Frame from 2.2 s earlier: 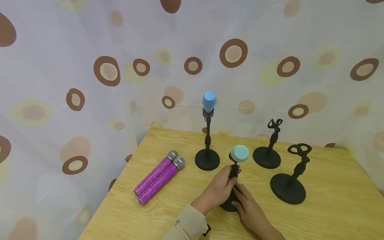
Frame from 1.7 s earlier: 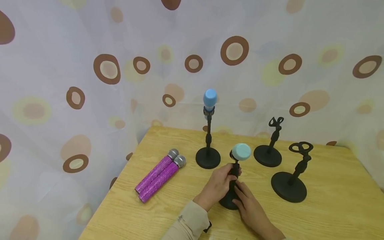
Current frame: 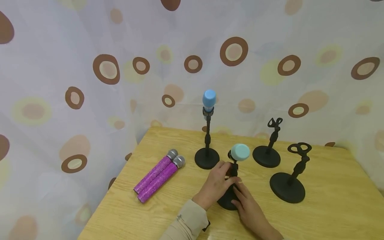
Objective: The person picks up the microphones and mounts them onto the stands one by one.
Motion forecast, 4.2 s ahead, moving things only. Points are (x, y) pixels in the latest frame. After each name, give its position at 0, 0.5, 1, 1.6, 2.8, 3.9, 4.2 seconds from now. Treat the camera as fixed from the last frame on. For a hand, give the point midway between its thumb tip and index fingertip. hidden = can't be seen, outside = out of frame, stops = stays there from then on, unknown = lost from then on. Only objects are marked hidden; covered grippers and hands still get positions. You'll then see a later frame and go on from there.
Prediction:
left hand: (242, 172) (241, 167) (242, 164) (244, 156) (246, 152) stops
right hand: (236, 190) (235, 190) (235, 191) (235, 190) (236, 173) (236, 169) (234, 170)

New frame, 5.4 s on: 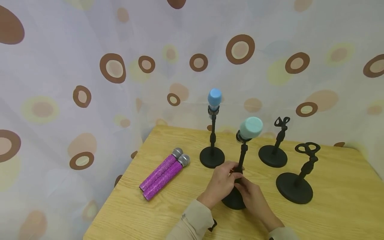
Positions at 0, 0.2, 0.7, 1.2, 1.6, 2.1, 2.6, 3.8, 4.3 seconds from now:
black stand with mint green microphone: (241, 163) (241, 163) (241, 163) (240, 166) (240, 166) (241, 154) (242, 147) (244, 133) (244, 134)
left hand: (245, 169) (246, 170) (246, 170) (236, 194) (233, 193) (235, 180) (237, 172) (239, 159) (240, 159)
right hand: (238, 177) (237, 177) (237, 181) (239, 197) (240, 196) (241, 184) (243, 175) (244, 162) (247, 165)

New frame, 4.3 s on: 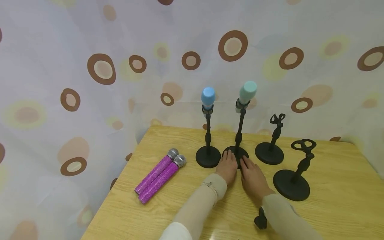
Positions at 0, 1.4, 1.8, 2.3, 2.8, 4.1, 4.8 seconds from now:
black microphone stand with clip: (301, 168) (302, 168) (301, 168) (294, 170) (285, 172) (251, 181) (238, 182)
left hand: (237, 158) (289, 183) (288, 186) (285, 191) (277, 191) (244, 194) (234, 197)
right hand: (244, 164) (300, 179) (297, 181) (291, 182) (282, 185) (255, 194) (239, 194)

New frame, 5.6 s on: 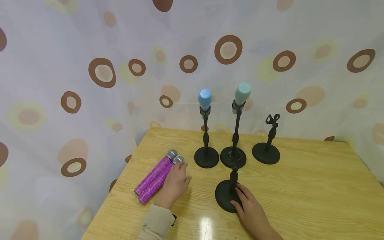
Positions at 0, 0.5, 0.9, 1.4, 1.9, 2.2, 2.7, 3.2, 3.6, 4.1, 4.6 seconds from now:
glittery purple microphone: (159, 182) (162, 181) (165, 183) (177, 180) (195, 166) (205, 158) (220, 146) (232, 142) (239, 146) stops
left hand: (193, 169) (180, 169) (180, 170) (189, 173) (204, 156) (211, 151) (225, 141) (237, 141) (242, 144) (241, 149) (238, 149)

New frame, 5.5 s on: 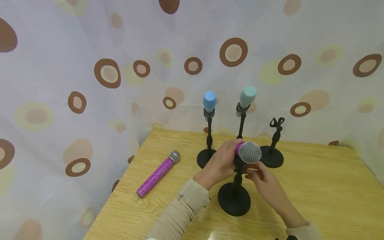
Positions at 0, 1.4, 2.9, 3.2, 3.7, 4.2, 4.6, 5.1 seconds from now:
left hand: (242, 151) (246, 156) (248, 158) (246, 156) (239, 159) (247, 175) stops
right hand: (247, 165) (248, 159) (245, 158) (245, 161) (240, 183) (240, 189) (240, 192) (240, 192)

